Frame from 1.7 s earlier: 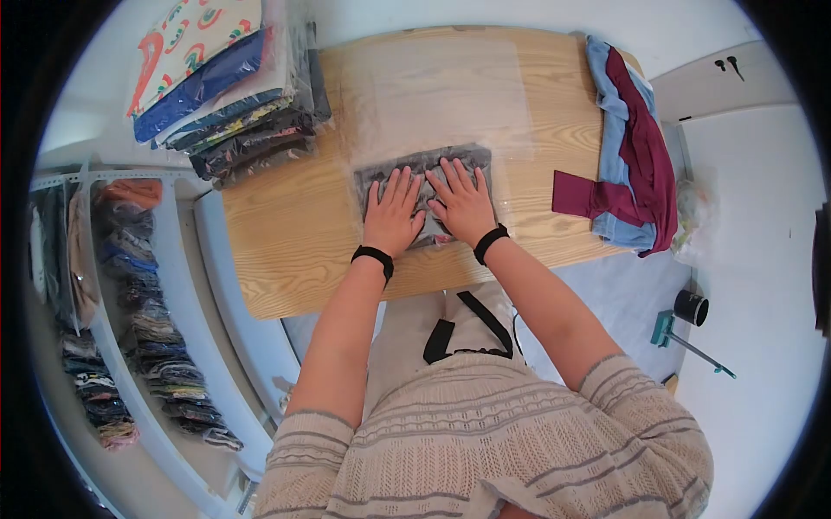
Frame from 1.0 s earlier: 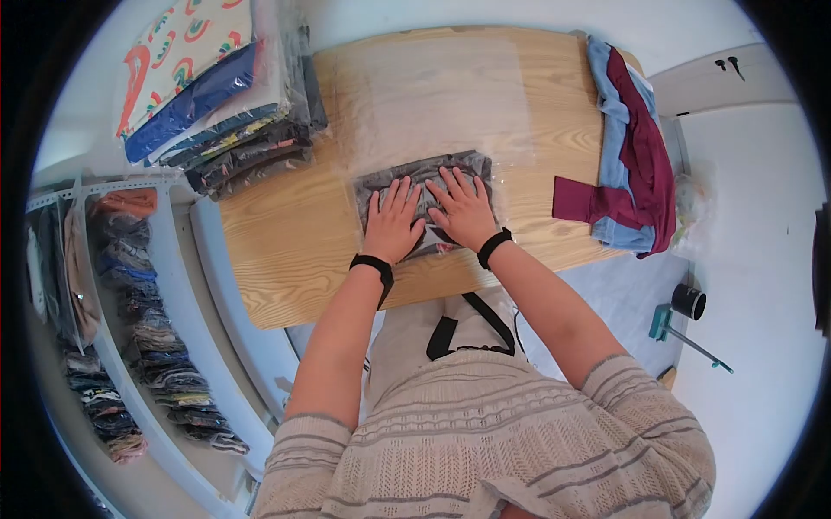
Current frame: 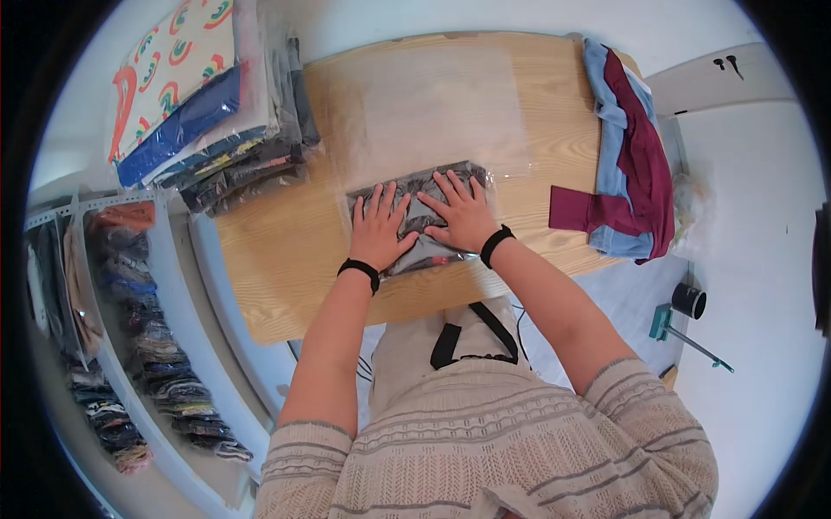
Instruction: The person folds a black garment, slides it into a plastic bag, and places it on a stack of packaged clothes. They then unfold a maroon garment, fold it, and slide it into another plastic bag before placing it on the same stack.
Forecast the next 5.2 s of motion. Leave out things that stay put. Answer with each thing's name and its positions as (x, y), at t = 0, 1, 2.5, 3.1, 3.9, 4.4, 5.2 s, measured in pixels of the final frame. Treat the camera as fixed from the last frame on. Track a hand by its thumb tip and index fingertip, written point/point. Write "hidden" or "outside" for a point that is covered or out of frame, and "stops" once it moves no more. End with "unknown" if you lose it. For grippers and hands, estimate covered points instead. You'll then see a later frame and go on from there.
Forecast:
black garment in clear plastic bag: (419, 218) (421, 216) (418, 214) (421, 284) (414, 247) (420, 271) (128, 77)
left hand: (413, 234)/(406, 195) (420, 249)/(416, 217) (378, 262)/(381, 251) (345, 271)/(355, 250) (365, 283)/(354, 281) (364, 315)/(357, 305) (66, 193)/(61, 176)
right hand: (429, 231)/(421, 194) (436, 245)/(430, 217) (486, 251)/(478, 227) (492, 257)/(487, 236) (474, 263)/(486, 264) (494, 281)/(486, 264) (179, 41)/(201, 10)

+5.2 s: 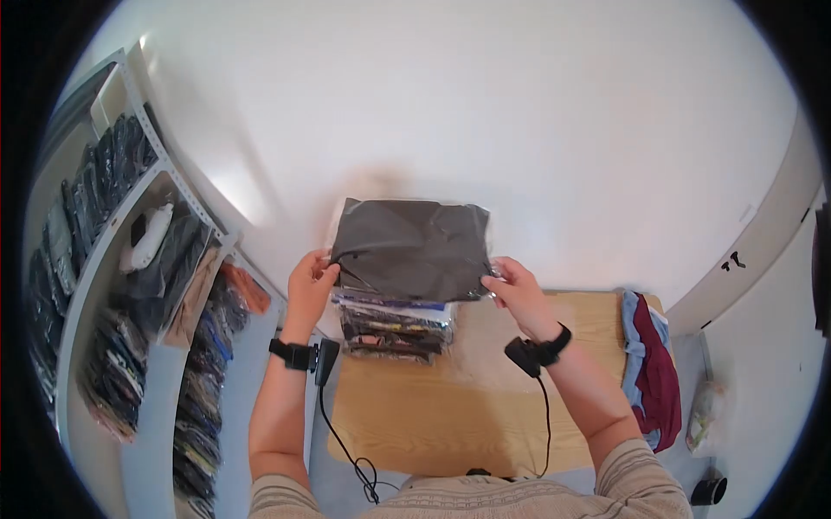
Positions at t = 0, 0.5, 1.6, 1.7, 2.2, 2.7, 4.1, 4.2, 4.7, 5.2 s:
black garment in clear plastic bag: (410, 249) (396, 236) stops
maroon long-sleeved shirt: (657, 376) (657, 376) (652, 383) (651, 382) (683, 370) (597, 408) (555, 425) (558, 424) (566, 432) (623, 398)
left hand: (337, 268)/(329, 249) (344, 269)/(337, 249) (474, 447)/(469, 431) (479, 450)/(476, 437) (497, 424)/(495, 414) (565, 428)/(567, 419) (514, 429)/(511, 425) (522, 429)/(517, 427) (548, 435)/(546, 420) (535, 412)/(533, 402)
right hand: (484, 282)/(485, 268) (456, 285)/(464, 272) (656, 405)/(663, 398) (657, 406)/(665, 403) (721, 369)/(714, 359) (578, 472)/(574, 470) (597, 457)/(597, 444) (593, 448)/(591, 433) (585, 414)/(580, 407) (694, 388)/(692, 386)

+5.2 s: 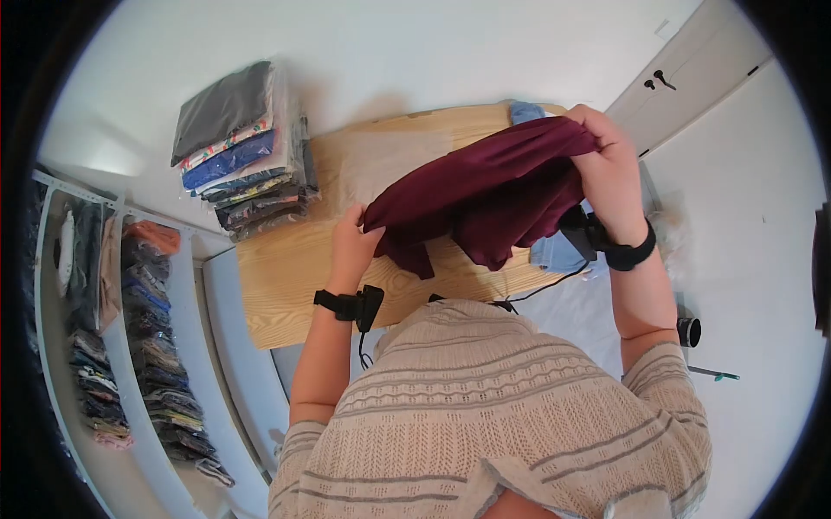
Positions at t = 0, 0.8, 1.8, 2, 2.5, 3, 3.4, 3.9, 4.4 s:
maroon long-sleeved shirt: (483, 186) (470, 191) (422, 237) (427, 227) (439, 208) (438, 227) (439, 210) (431, 226) (441, 224)
left hand: (380, 225)/(374, 213) (319, 239)/(319, 223) (310, 233)/(311, 224) (331, 215)/(331, 212) (344, 144)/(332, 127) (382, 295)/(367, 269) (361, 296)/(346, 269) (360, 297)/(344, 268) (351, 300)/(339, 267)
right hand: (557, 138)/(550, 134) (644, 119)/(633, 102) (549, 187)/(547, 183) (528, 176)/(526, 175) (526, 151)/(528, 148) (518, 261)/(522, 255) (547, 216)/(545, 223) (499, 260)/(506, 263) (598, 256)/(606, 265)

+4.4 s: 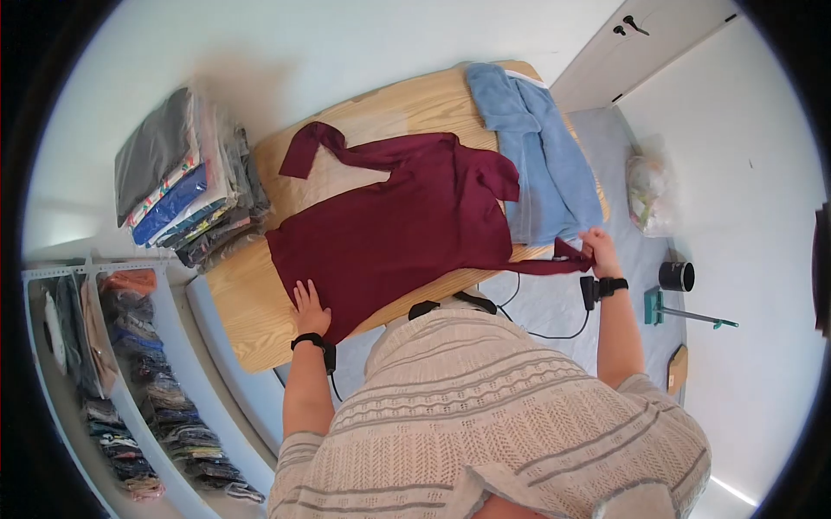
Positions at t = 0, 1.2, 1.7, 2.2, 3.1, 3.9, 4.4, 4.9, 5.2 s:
left hand: (327, 311)/(308, 280) (344, 340)/(333, 309) (340, 345)/(334, 312) (327, 349)/(328, 324) (325, 230)/(319, 210) (327, 342)/(333, 351) (320, 346)/(322, 346) (288, 310)/(292, 310) (286, 293)/(291, 294)
right hand: (581, 231)/(591, 241) (533, 193)/(541, 175) (599, 225)/(598, 218) (556, 249)/(554, 244) (502, 247)/(521, 238) (508, 268)/(503, 266) (521, 271)/(517, 273) (506, 213)/(497, 215) (494, 188)/(488, 195)

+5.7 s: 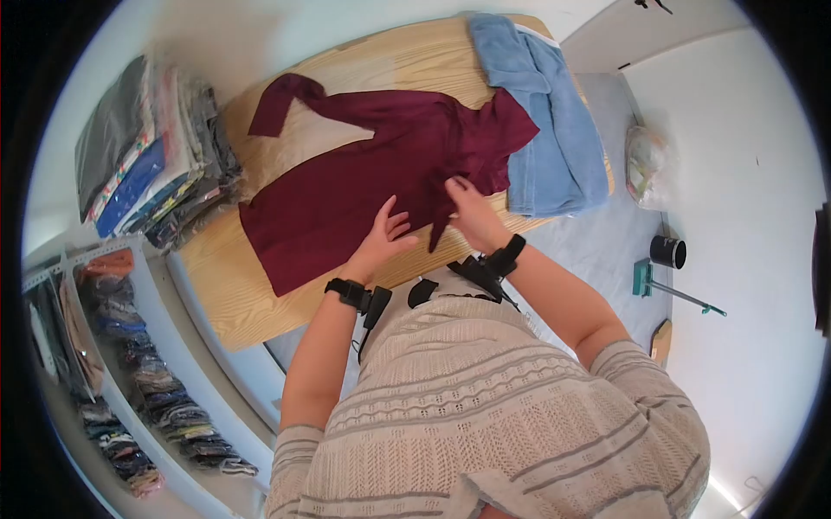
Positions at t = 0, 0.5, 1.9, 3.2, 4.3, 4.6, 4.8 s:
maroon long-sleeved shirt: (383, 182) (409, 172) (418, 164) (376, 187) stops
left hand: (412, 227)/(404, 207) (398, 184)/(397, 179) (275, 164)/(269, 148) (304, 270)/(294, 261) (268, 277)/(264, 271) (243, 275)/(242, 269) (251, 279)/(247, 272)
right hand: (453, 179)/(446, 174) (513, 169)/(501, 160) (498, 169)/(500, 160) (503, 166)/(503, 157) (507, 166)/(505, 159) (510, 172)/(508, 170) (512, 178)/(510, 176)

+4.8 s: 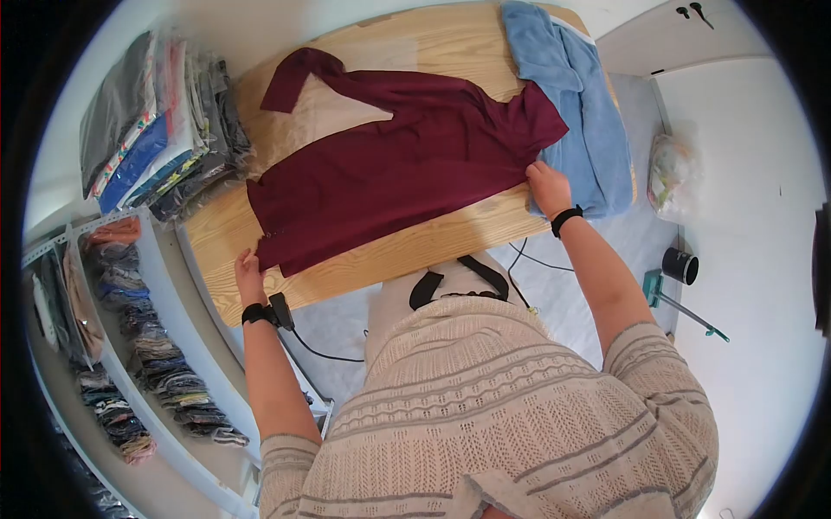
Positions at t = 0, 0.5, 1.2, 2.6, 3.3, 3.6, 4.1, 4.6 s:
maroon long-sleeved shirt: (393, 175) (397, 170) (391, 202) (343, 200) (409, 203) (416, 199) (450, 188) (452, 183)
left hand: (253, 258)/(250, 250) (284, 247)/(270, 231) (335, 282)/(317, 259) (256, 256)/(253, 250) (381, 184)/(387, 169) (457, 176)/(466, 157) (464, 190)/(471, 176) (441, 266)/(435, 254)
right hand: (533, 178)/(531, 175) (508, 182)/(504, 171) (490, 225)/(475, 196) (406, 62)/(409, 68) (469, 187)/(471, 187) (478, 160)/(488, 160) (519, 142)/(525, 130) (575, 139)/(581, 132)

